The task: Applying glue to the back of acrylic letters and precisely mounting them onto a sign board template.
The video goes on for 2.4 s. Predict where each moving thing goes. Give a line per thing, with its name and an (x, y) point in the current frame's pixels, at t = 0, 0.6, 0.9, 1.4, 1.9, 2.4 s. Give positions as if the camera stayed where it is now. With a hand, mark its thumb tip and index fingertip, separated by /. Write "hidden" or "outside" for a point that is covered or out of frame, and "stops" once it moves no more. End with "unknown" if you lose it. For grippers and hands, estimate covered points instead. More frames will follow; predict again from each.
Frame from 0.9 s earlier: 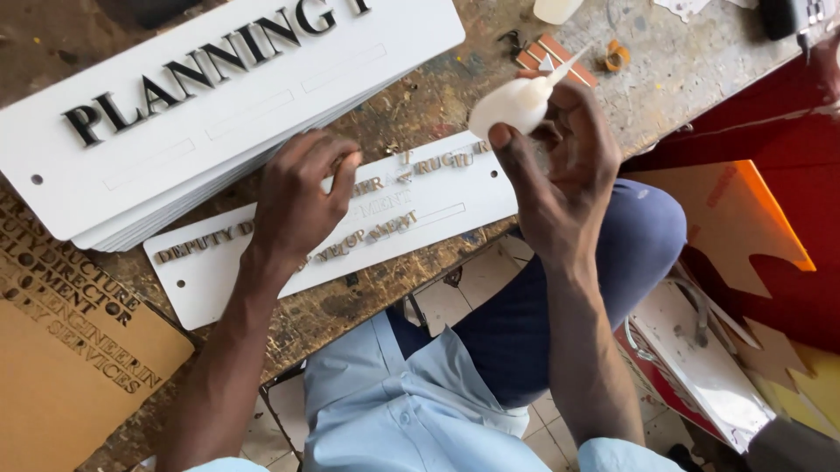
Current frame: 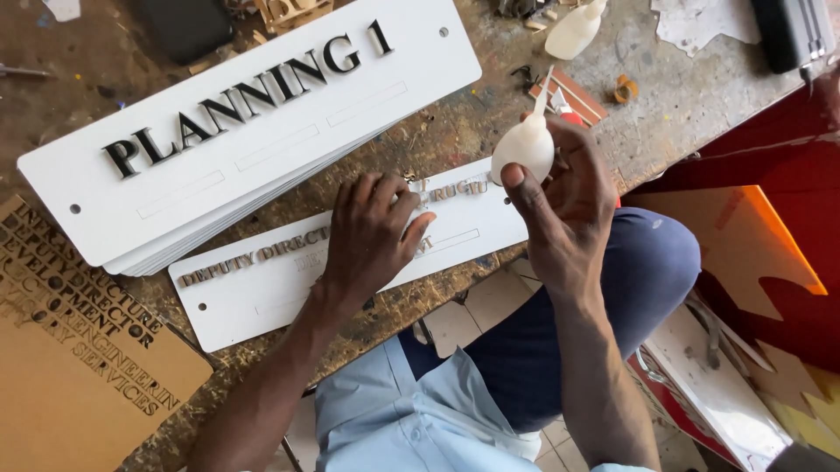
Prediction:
white glue bottle with long nozzle: (524, 148) (523, 148) (512, 147) (498, 172) (491, 197) (478, 198)
small acrylic letter: (423, 201) (420, 206) (420, 207) (402, 209) (380, 221) (384, 221)
left hand: (427, 213)/(412, 204) (418, 219)/(409, 204) (418, 216)/(410, 203) (405, 214)/(398, 204) (383, 226)/(377, 214) (382, 224)/(377, 213)
right hand: (509, 170)/(527, 132) (511, 169)/(522, 123) (502, 168)/(510, 117) (494, 187)/(503, 156) (485, 192)/(489, 187) (470, 193)/(475, 202)

